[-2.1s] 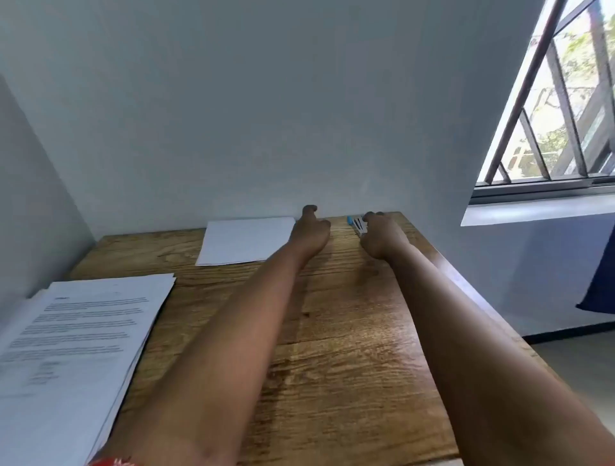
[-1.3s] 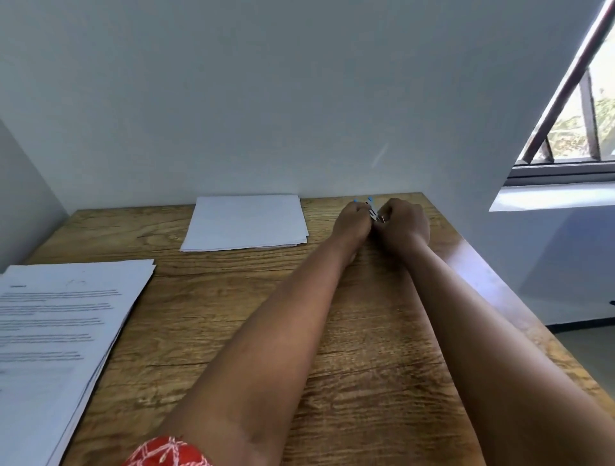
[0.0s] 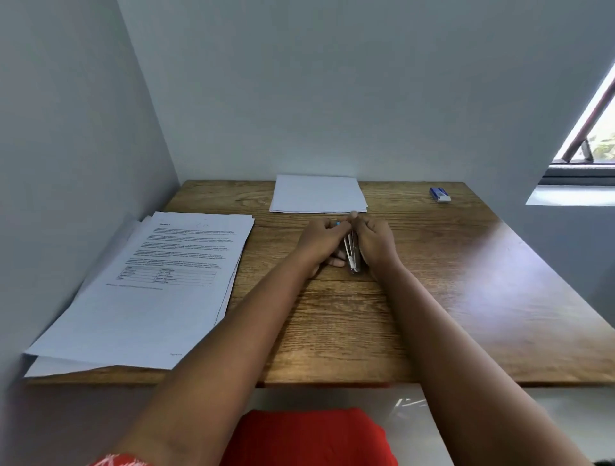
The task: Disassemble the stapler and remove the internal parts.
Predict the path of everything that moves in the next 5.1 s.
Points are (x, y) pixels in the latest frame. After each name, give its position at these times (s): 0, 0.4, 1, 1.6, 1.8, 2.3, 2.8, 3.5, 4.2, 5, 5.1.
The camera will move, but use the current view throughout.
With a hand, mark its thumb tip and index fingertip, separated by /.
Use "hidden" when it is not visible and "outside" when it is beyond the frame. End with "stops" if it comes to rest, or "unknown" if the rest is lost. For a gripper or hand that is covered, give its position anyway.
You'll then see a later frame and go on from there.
metal stapler with blue tips: (351, 248) (353, 257) (347, 260) (343, 254) (341, 254) (335, 268) (327, 274) (326, 273) (333, 260) (337, 251) (338, 251)
left hand: (352, 220)/(347, 233) (345, 224)/(347, 235) (339, 229)/(349, 236) (337, 239)/(307, 205) (332, 238)/(308, 206) (338, 234)/(323, 220) (345, 232)/(344, 232) (341, 244)/(335, 225) (350, 236)/(350, 238) (342, 240)/(349, 237) (342, 240)/(349, 237)
right hand: (353, 214)/(343, 229) (349, 228)/(342, 237) (344, 225)/(340, 235) (373, 207)/(365, 222) (363, 212)/(356, 228) (341, 221)/(337, 225) (342, 223)/(340, 229) (339, 227)/(341, 227) (357, 217)/(359, 217) (355, 217)/(352, 207) (357, 217)/(356, 206)

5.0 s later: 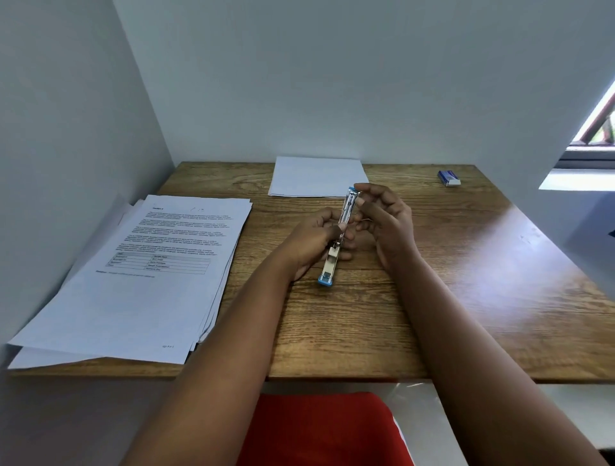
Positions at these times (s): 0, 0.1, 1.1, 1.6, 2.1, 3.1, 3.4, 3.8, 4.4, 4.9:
metal stapler with blue tips: (339, 237) (340, 238) (337, 242) (338, 239) (341, 233) (323, 204) (316, 201) stops
left hand: (345, 226)/(352, 223) (345, 225)/(352, 223) (335, 216)/(356, 225) (335, 224)/(356, 217) (353, 220)/(348, 219) (321, 203)/(310, 186) (318, 203)/(311, 189) (313, 205)/(313, 188) (314, 196)/(314, 181) (315, 201)/(314, 183)
right hand: (359, 202)/(356, 190) (362, 201)/(361, 190) (357, 199)/(360, 192) (358, 197)/(364, 183) (373, 195)/(374, 191) (326, 221)/(341, 222) (317, 234)/(331, 231) (314, 241)/(325, 234) (317, 232)/(327, 227) (317, 234)/(326, 228)

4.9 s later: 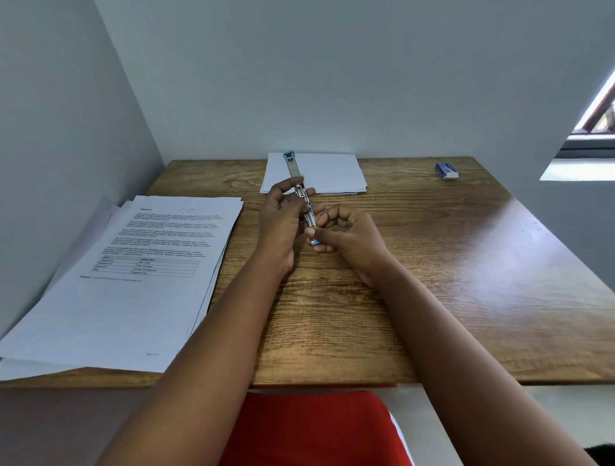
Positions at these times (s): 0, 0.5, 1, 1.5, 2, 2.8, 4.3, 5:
metal stapler with blue tips: (303, 196) (300, 197) (301, 186) (305, 195) (320, 208) (321, 210) (312, 205) (321, 211)
left hand: (305, 198)/(304, 179) (300, 198)/(300, 181) (308, 184)/(306, 175) (300, 197)/(309, 183) (313, 208)/(325, 195) (323, 215)/(326, 195) (324, 214)/(318, 197) (337, 216)/(285, 173)
right hand: (308, 233)/(317, 226) (307, 234)/(316, 227) (322, 219)/(319, 212) (319, 220)/(321, 213) (331, 218)/(327, 208) (334, 211)/(333, 208) (353, 216)/(354, 218) (335, 233)/(348, 222)

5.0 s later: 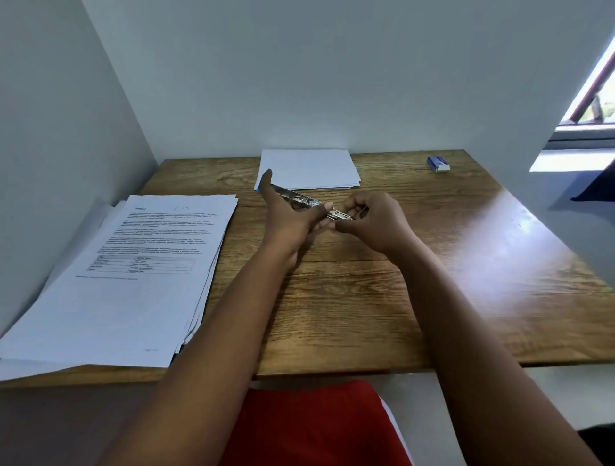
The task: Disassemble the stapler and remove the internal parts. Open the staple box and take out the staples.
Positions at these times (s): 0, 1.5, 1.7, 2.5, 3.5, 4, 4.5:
metal stapler with blue tips: (315, 205) (337, 264) stops
small blue and white staple box: (438, 163) (438, 163) (438, 163) hidden (322, 225) stops
left hand: (331, 209)/(278, 168) (398, 191)/(394, 192) (418, 180)/(413, 175) (433, 178)/(413, 158) (331, 235)/(327, 217) (331, 233)/(327, 215) (332, 238)/(322, 202)
right hand: (329, 226)/(342, 215) (417, 188)/(428, 190) (434, 175)/(441, 170) (434, 172)/(429, 173) (357, 217)/(348, 221) (364, 219)/(358, 223) (369, 208)/(365, 212)

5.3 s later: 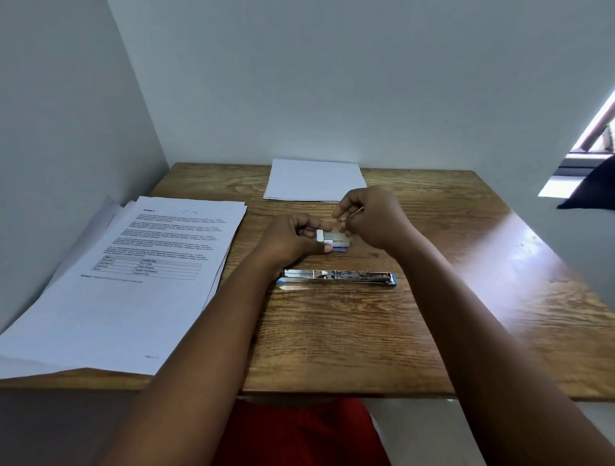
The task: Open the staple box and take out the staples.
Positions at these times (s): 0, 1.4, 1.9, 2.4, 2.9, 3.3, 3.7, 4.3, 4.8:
small blue and white staple box: (336, 249) (336, 249) (336, 250) (337, 249) (337, 249) (337, 250) (337, 247) (332, 242) (328, 232)
small cardboard inner tray of the staple box: (332, 238) (332, 237) (335, 238) (334, 238) (332, 238) (337, 238) (336, 235) (359, 230) (362, 232)
short strip of silver staples: hidden hidden (359, 224) (349, 231) (359, 224) (367, 219) hidden hidden hidden
left hand: (332, 251)/(329, 230) (331, 253)/(328, 231) (331, 252)/(328, 231) (331, 252)/(328, 231) (333, 251)/(330, 230) (332, 251)/(329, 230) (332, 249)/(328, 228) (334, 253)/(325, 208) (330, 243)/(310, 197)
right hand: (350, 226)/(337, 218) (352, 220)/(346, 218) (372, 220)/(355, 218) (347, 229)/(346, 228) (350, 230)/(343, 231) (372, 221)/(357, 216) (347, 232)/(353, 226) (363, 240)/(368, 226) (365, 240)/(371, 228)

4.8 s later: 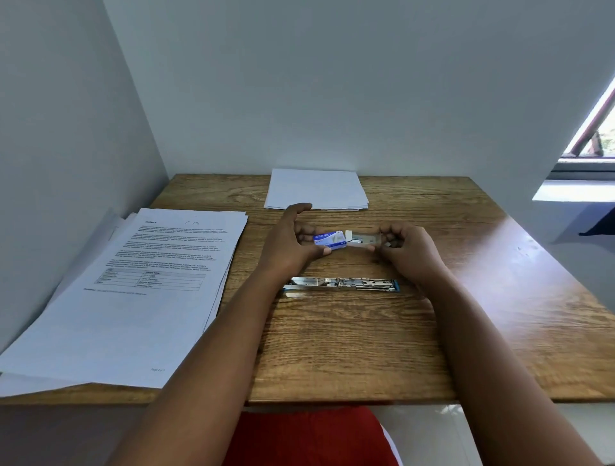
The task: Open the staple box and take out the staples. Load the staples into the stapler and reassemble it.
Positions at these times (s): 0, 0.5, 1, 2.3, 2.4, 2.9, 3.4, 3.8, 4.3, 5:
metal stapler with blue tips: (338, 283) (338, 283) (338, 283) (338, 283) (359, 285) (338, 245) (338, 250) (338, 251) (340, 247) (338, 242)
small blue and white staple box: (330, 240) (328, 240) (331, 243) (362, 252) stops
left hand: (331, 251)/(311, 206) (330, 252)/(306, 199) (332, 255)/(320, 213) (368, 295)/(362, 273) (365, 295)/(364, 279) (348, 251)/(342, 241) (342, 255)/(366, 226) (342, 257)/(367, 223) (350, 249)/(342, 237) (346, 254)/(336, 243)
right hand: (366, 248)/(371, 236) (365, 252)/(368, 237) (362, 251)/(368, 236) (377, 242)/(381, 246) (376, 236)/(381, 241) (373, 220)/(361, 232) (374, 226)/(355, 226) (373, 226)/(358, 233) (360, 230)/(355, 236) (395, 235)/(385, 213)

